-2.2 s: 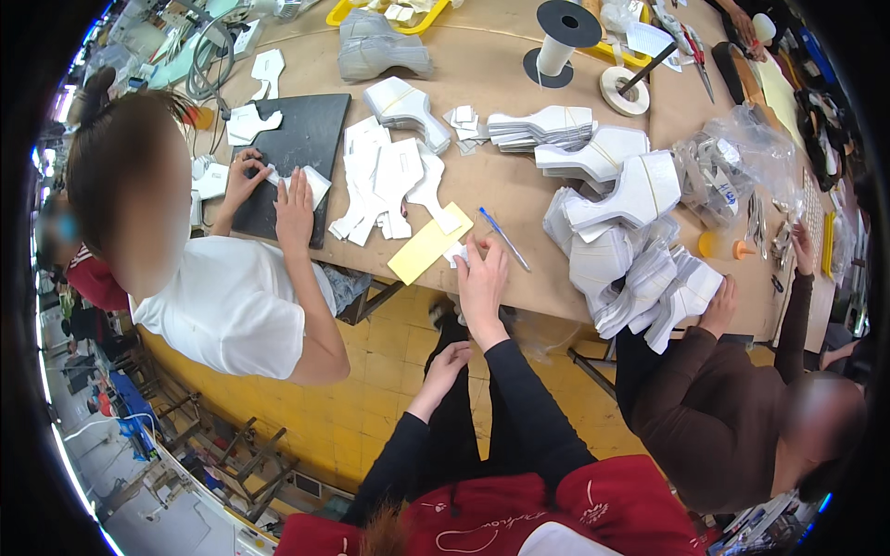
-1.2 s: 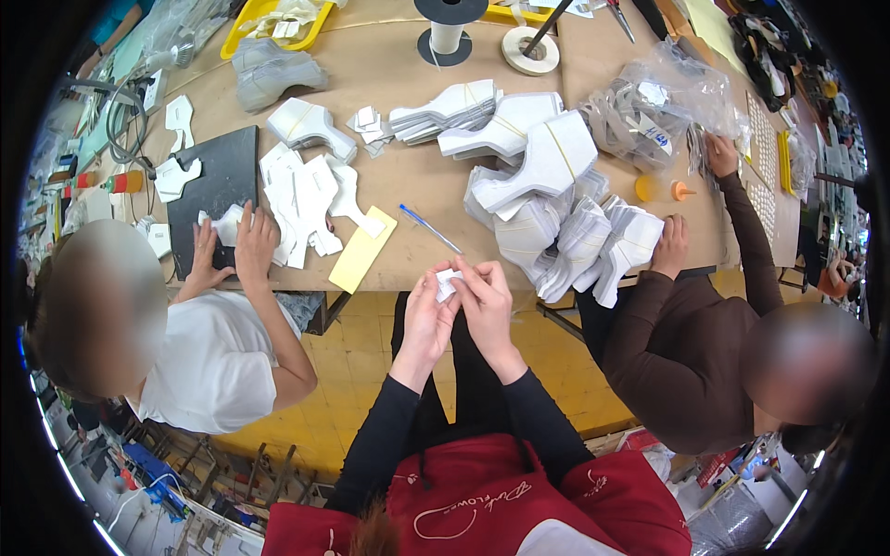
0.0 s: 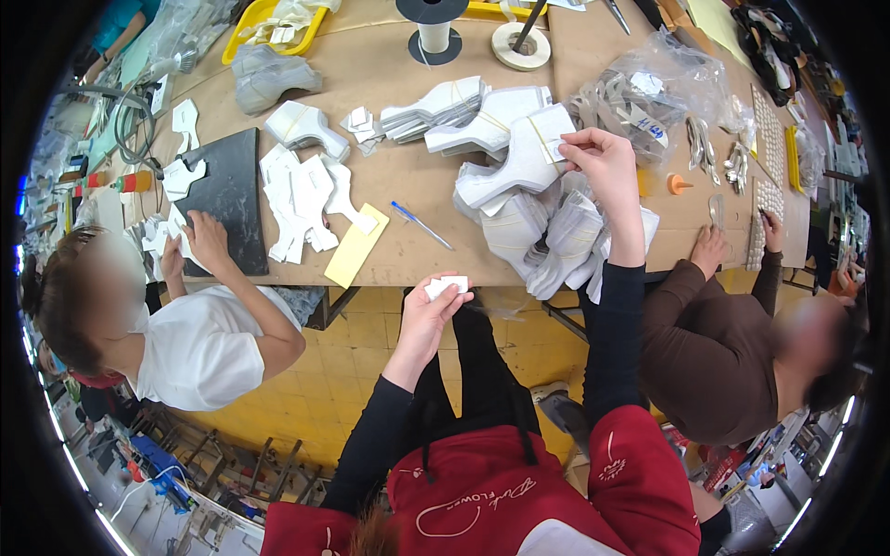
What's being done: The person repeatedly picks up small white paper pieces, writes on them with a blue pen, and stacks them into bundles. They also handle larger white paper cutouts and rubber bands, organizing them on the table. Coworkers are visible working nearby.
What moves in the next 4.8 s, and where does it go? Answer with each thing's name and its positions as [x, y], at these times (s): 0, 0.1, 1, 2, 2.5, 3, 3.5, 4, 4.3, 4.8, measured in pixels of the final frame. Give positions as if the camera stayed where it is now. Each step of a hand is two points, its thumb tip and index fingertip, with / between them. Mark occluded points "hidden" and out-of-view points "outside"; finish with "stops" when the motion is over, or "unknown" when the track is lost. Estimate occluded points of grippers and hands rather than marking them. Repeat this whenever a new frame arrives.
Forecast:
small white paper labels: [446, 286] [452, 284] [483, 266] [500, 206] [499, 208] [500, 214] [521, 287] hidden hidden hidden
left hand: [453, 285]/[454, 276] [459, 283]/[460, 277] [502, 258]/[507, 261] [510, 227]/[505, 222] [513, 230]/[507, 224] [508, 231]/[505, 223] [521, 287]/[531, 273] [573, 250]/[578, 238] [567, 242]/[568, 234] [560, 236]/[565, 226]
right hand: [561, 149]/[560, 140] [559, 152]/[556, 141] [529, 232]/[525, 225] [531, 208]/[519, 203] [520, 208]/[517, 207] [508, 212]/[506, 209] [528, 301]/[524, 283] [607, 239]/[605, 233] [607, 230]/[604, 220] [592, 227]/[591, 218]

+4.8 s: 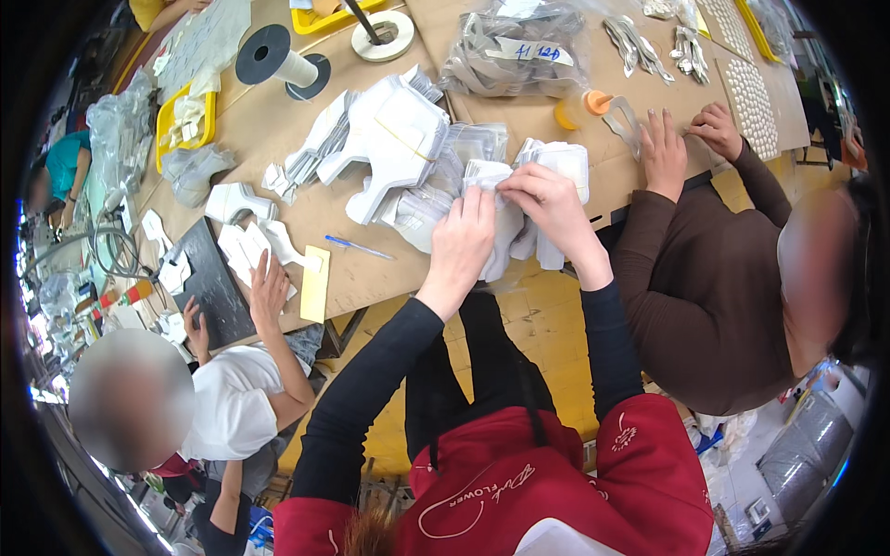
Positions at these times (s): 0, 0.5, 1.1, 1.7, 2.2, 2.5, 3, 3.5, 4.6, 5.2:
small white paper labels: hidden hidden hidden hidden hidden hidden hidden [490, 273] [555, 191] [555, 188]
left hand: [485, 211]/[484, 200] [480, 206]/[479, 197] [478, 216]/[474, 209] [479, 216]/[474, 211] [470, 223]/[472, 214] [476, 218]/[474, 212] [477, 220]/[473, 209] [483, 265]/[503, 261] [528, 201]/[531, 187] [534, 209]/[535, 202]
right hand: [512, 190]/[507, 182] [518, 187]/[515, 179] [502, 199]/[498, 193] [506, 197]/[502, 190] [500, 199]/[498, 192] [502, 196]/[496, 188] [493, 202]/[487, 200] [494, 282]/[489, 272] [577, 201]/[573, 195] [573, 188]/[570, 175]

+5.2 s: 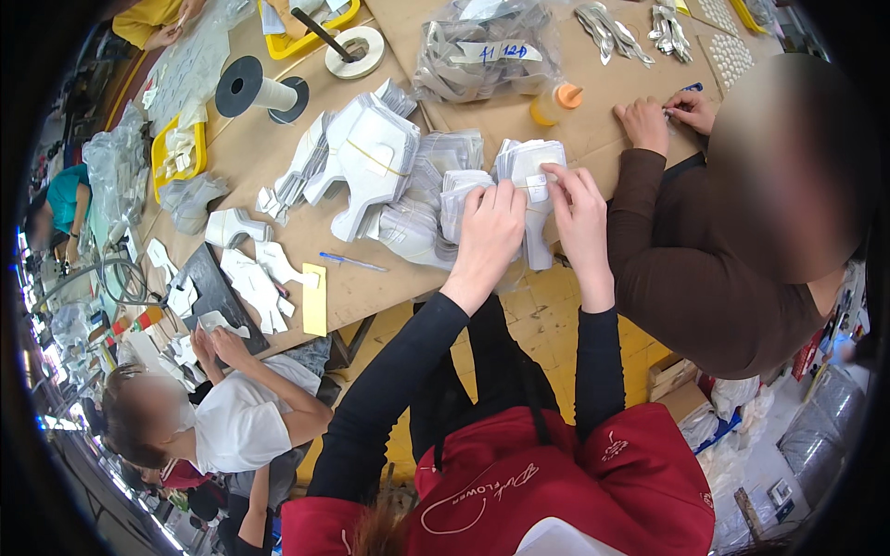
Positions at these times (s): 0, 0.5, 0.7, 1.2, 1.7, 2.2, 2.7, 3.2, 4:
banded bundle of white cutouts: [373, 156] [373, 156] [373, 156] [379, 152] [337, 185] [471, 328] [496, 338] [448, 292] [460, 290]
banded bundle of white cutouts: [535, 181] [535, 181] [536, 185] [543, 184] [518, 262] [498, 334] [489, 334] [446, 293] [452, 291]
clear plastic bag: hidden hidden hidden hidden hidden [415, 313] [483, 272] [439, 289] [434, 293]
small white paper label: [384, 153] [384, 153] [384, 153] [390, 149] [324, 195] hidden hidden hidden hidden
left hand: [518, 210]/[517, 203] [518, 206]/[517, 196] [459, 218]/[448, 202] [394, 205]/[355, 180] [374, 243]/[364, 226] [503, 382]/[473, 345] [452, 278]/[415, 282] [413, 328]/[413, 325] [380, 317]/[383, 314]
right hand: [554, 185]/[550, 173] [556, 196]/[566, 175] [526, 212]/[567, 186] [552, 225]/[555, 206] [521, 305]/[528, 275] [477, 374]/[487, 333] [506, 360]/[512, 338] [441, 280]/[445, 279] [457, 280]/[458, 281]

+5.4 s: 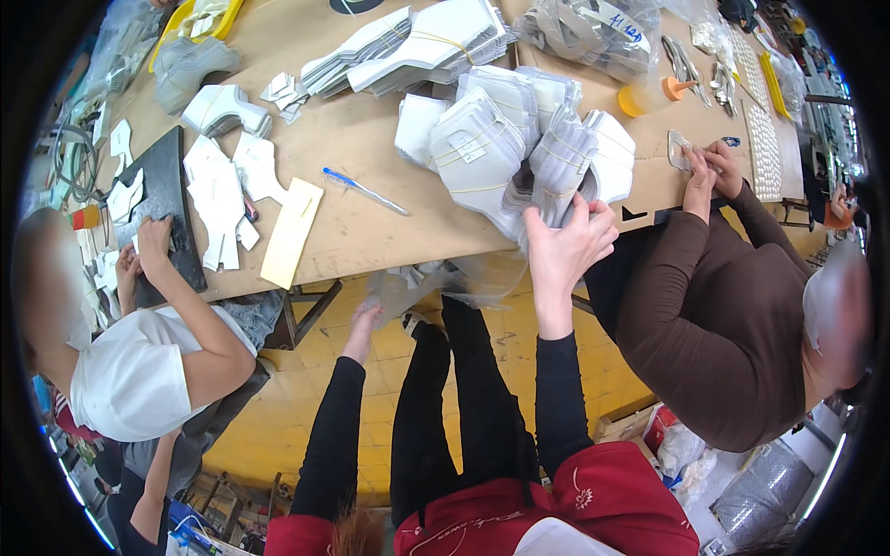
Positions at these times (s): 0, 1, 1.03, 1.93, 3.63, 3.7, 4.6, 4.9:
banded bundle of white cutouts: [562, 164] [503, 235] [487, 238] [439, 278] [423, 233] [423, 232] [478, 206] [426, 270]
banded bundle of white cutouts: [477, 156] [477, 156] [477, 156] [477, 156] [469, 158] [468, 158] [661, 149] [544, 107]
clear plastic bag: [431, 282] [411, 295] [411, 292] [392, 299] [422, 289] stops
left hand: [378, 304]/[376, 299] [383, 313]/[382, 308] [382, 311]/[383, 307] [383, 315]/[380, 308] [355, 301]/[347, 295] [354, 288]/[346, 282] [461, 244]/[452, 183] [426, 305]/[396, 242]
right hand: [537, 212]/[577, 198] [511, 301]/[578, 247] [499, 304]/[564, 253] [477, 306]/[491, 267] [482, 241]/[456, 216] [481, 240]/[456, 215] [566, 188]/[568, 158] [510, 185]/[517, 141]

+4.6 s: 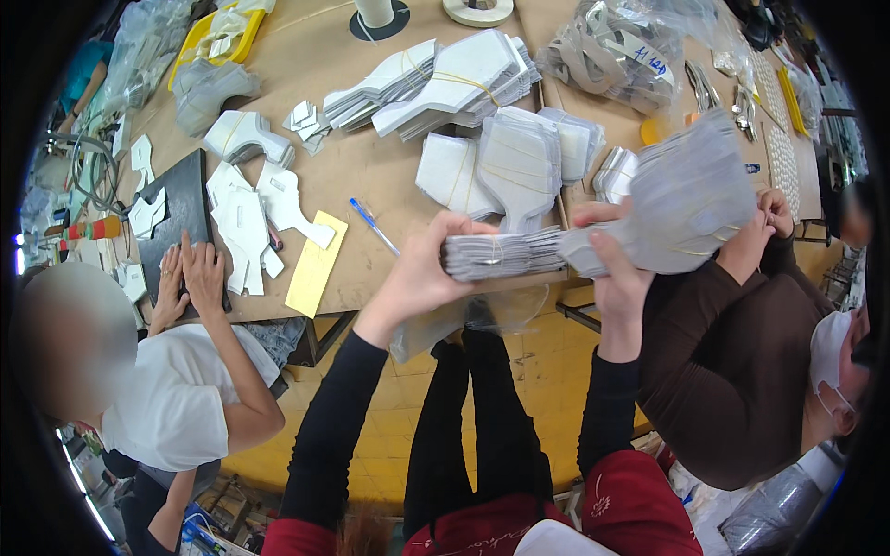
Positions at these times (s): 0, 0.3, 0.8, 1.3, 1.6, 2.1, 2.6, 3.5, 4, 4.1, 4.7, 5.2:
blue pen: [374, 227] [374, 227] [374, 227] [374, 227] [374, 227] [374, 227] [362, 221] [458, 305] [459, 263] [461, 265] [446, 254] [448, 253]
banded bundle of white cutouts: [501, 254] [454, 316] [438, 367] [456, 309] hidden hidden hidden hidden hidden hidden hidden hidden
banded bundle of white cutouts: [681, 199] [557, 150] [446, 407] [463, 318] hidden hidden hidden hidden hidden hidden hidden hidden
clear plastic bag: [466, 317] [466, 317] [466, 317] [436, 315] [442, 316] [441, 317] stops
small white paper pieces: [303, 117] [303, 117] [303, 117] [303, 117] [303, 117] [303, 117] [303, 117] [325, 129] [414, 241] stops
left hand: [483, 284]/[475, 225] [447, 342]/[419, 280] [432, 375]/[405, 333] [406, 327]/[405, 323] [394, 333]/[390, 325] [398, 333]/[393, 323] [413, 328]/[418, 331] [330, 165]/[326, 128] [415, 256]/[401, 228] [415, 255]/[402, 230] stops
right hand: [587, 236]/[589, 203] [532, 226]/[539, 180] [487, 429]/[470, 401] [473, 330]/[479, 322] [476, 310]/[489, 294] [503, 351]/[502, 343] [391, 246]/[383, 217] [447, 311]/[455, 309] [440, 258]/[450, 258] [428, 240]/[448, 252] [419, 229]/[437, 247] [420, 229]/[439, 246]

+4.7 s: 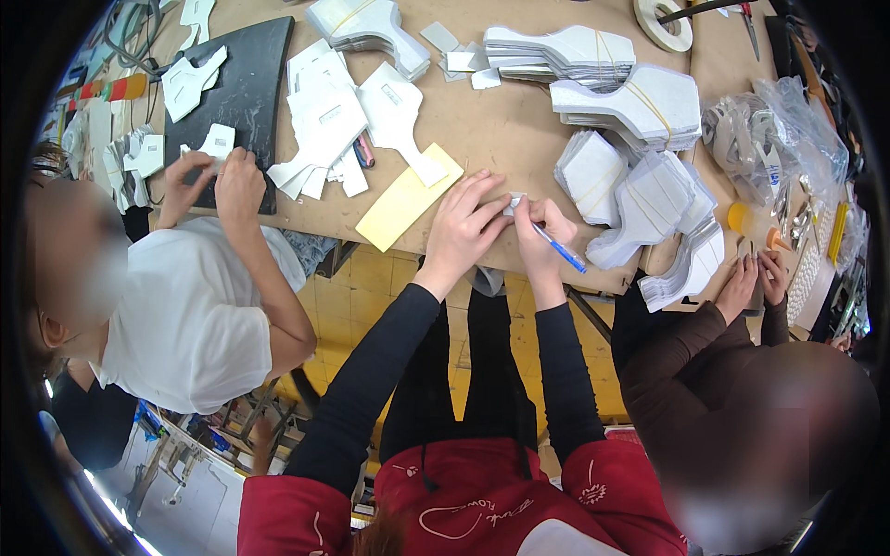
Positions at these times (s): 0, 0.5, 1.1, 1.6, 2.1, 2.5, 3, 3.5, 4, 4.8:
blue pen: [558, 246] [558, 246] [575, 253] [568, 251] [571, 252] [577, 252] [582, 251] [580, 250] [587, 261] [562, 263]
small white paper pieces: [512, 204] [513, 204] [516, 207] [515, 208] [516, 207] [516, 211] [515, 211] [505, 183] [511, 195] [507, 186]
left hand: [505, 217]/[504, 200] [505, 218]/[506, 198] [505, 218]/[504, 199] [506, 218]/[506, 199] [505, 219]/[504, 200] [453, 225]/[441, 200] [513, 217]/[511, 200] [501, 197]/[500, 175] [510, 217]/[506, 196] [505, 246]/[504, 225]
right hand: [521, 197]/[532, 222] [522, 198]/[534, 223] [533, 201]/[545, 227] [530, 203]/[545, 228] [535, 205]/[549, 231] [549, 207]/[561, 233] [555, 206]/[566, 231] [552, 205]/[563, 230] [566, 212]/[573, 238] [525, 217]/[539, 243]

